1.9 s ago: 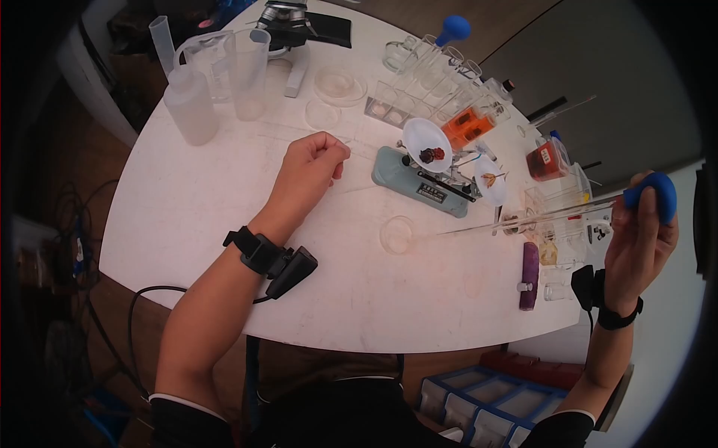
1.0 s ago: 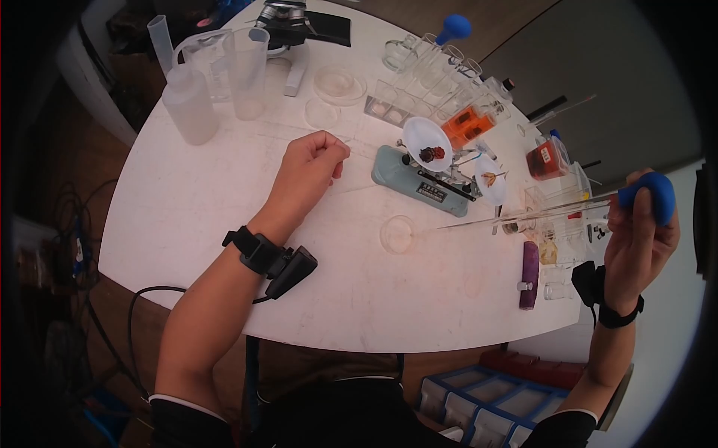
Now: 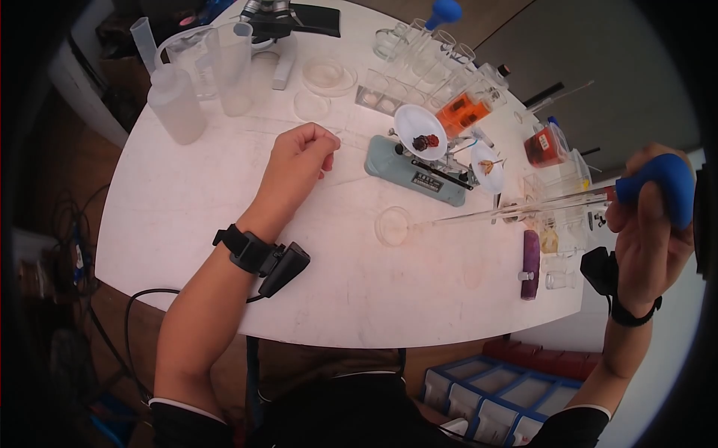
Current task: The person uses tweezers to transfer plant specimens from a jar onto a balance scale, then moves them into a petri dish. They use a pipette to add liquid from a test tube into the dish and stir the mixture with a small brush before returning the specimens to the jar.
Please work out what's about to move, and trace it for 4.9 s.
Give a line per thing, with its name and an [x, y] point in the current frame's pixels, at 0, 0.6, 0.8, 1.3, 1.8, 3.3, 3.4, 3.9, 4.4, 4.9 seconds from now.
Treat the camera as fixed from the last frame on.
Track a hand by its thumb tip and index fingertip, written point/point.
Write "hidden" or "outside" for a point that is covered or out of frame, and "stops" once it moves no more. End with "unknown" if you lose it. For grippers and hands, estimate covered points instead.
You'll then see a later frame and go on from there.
long glass pipette with blue rubber bulb: [532, 207] [530, 209] [530, 209] [524, 198] [510, 167] [510, 177] [509, 176] [507, 169] [512, 176] [514, 176]
right hand: [649, 187]/[637, 149] [649, 181]/[639, 147] [652, 184]/[639, 152] [652, 145]/[633, 106] [632, 117]/[611, 77] [610, 111]/[592, 85] [608, 107]/[589, 82] [610, 99]/[595, 76] [631, 117]/[618, 79] [635, 117]/[614, 70]

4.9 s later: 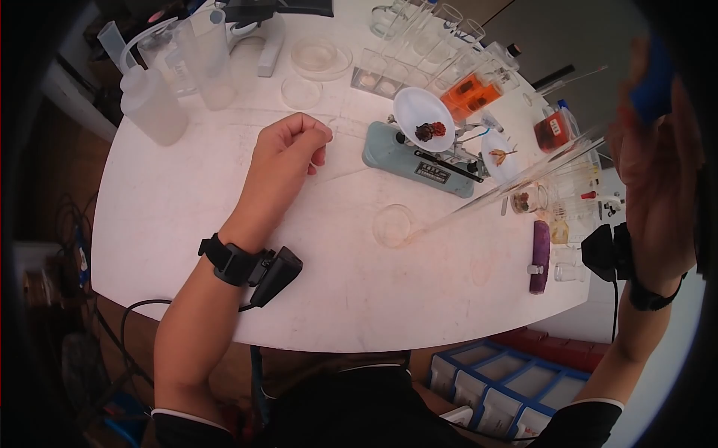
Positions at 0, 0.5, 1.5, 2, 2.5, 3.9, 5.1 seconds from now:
long glass pipette with blue rubber bulb: [532, 175] [515, 146] [564, 181] [625, 155] [640, 92] [626, 77] [636, 70]
right hand: [670, 122]/[647, 63] [668, 97]/[628, 27] [688, 152]/[668, 124] unknown

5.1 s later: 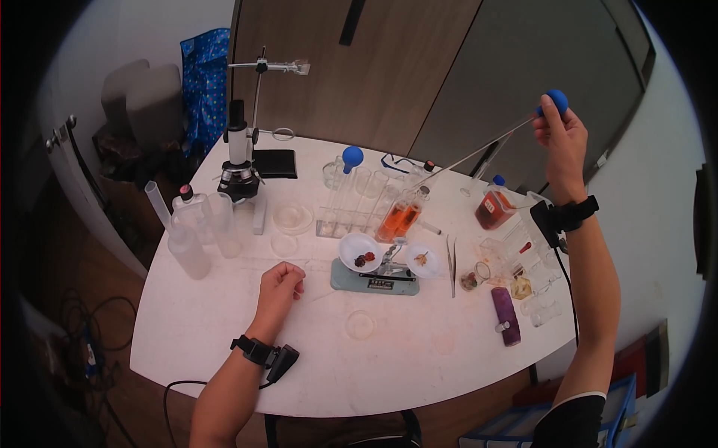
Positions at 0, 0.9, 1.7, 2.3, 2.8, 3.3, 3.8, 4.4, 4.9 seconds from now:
long glass pipette with blue rubber bulb: [489, 144] [525, 247] [470, 310] [455, 310] [453, 310] [451, 307] [449, 304] [447, 304] [453, 306]
right hand: [545, 99]/[539, 107] [633, 207]/[619, 191] [559, 270]/[545, 266] [537, 266]/[522, 264] [533, 265]/[520, 263] [530, 263]/[517, 259] [526, 260]/[512, 259] [524, 261]/[511, 261] [529, 256]/[514, 255]

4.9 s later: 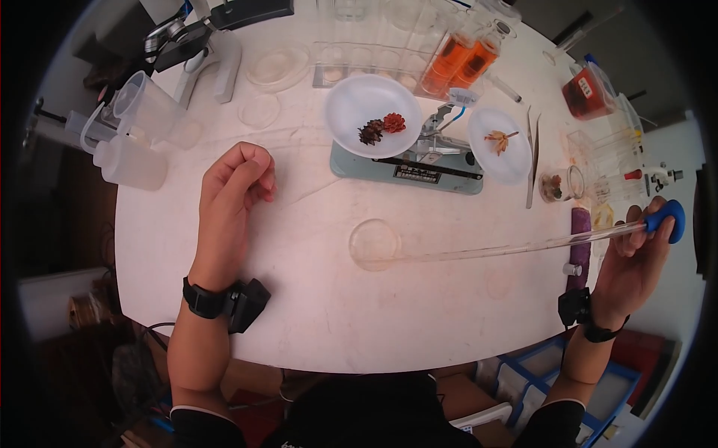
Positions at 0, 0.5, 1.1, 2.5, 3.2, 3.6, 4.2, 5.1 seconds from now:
long glass pipette with blue rubber bulb: [533, 246] [539, 230] [528, 219] [530, 212] [542, 213] [517, 193] [500, 177] [500, 219]
right hand: [669, 226]/[649, 206] [687, 183]/[665, 167] [671, 167]/[646, 146] [674, 147]/[650, 126] unknown

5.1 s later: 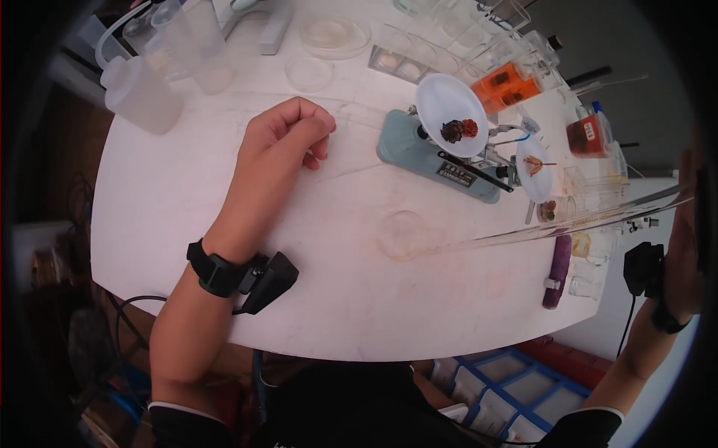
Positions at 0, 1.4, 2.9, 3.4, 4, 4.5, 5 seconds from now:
long glass pipette with blue rubber bulb: [567, 227] [559, 238] [578, 252] [580, 258] [581, 260] [588, 270] [589, 288]

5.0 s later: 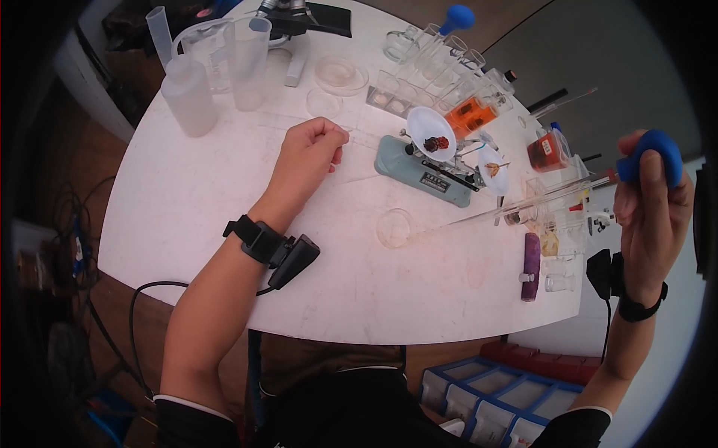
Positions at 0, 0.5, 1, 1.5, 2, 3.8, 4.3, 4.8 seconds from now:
long glass pipette with blue rubber bulb: [530, 203] [523, 197] [521, 201] [519, 197] [517, 192] [527, 199] stops
right hand: [651, 159]/[626, 140] [646, 145]/[615, 131] [655, 143]/[616, 125] [655, 125]/[612, 111] [655, 121]/[610, 111] [649, 144]/[621, 130] [650, 138]/[619, 126] [647, 137]/[616, 124]

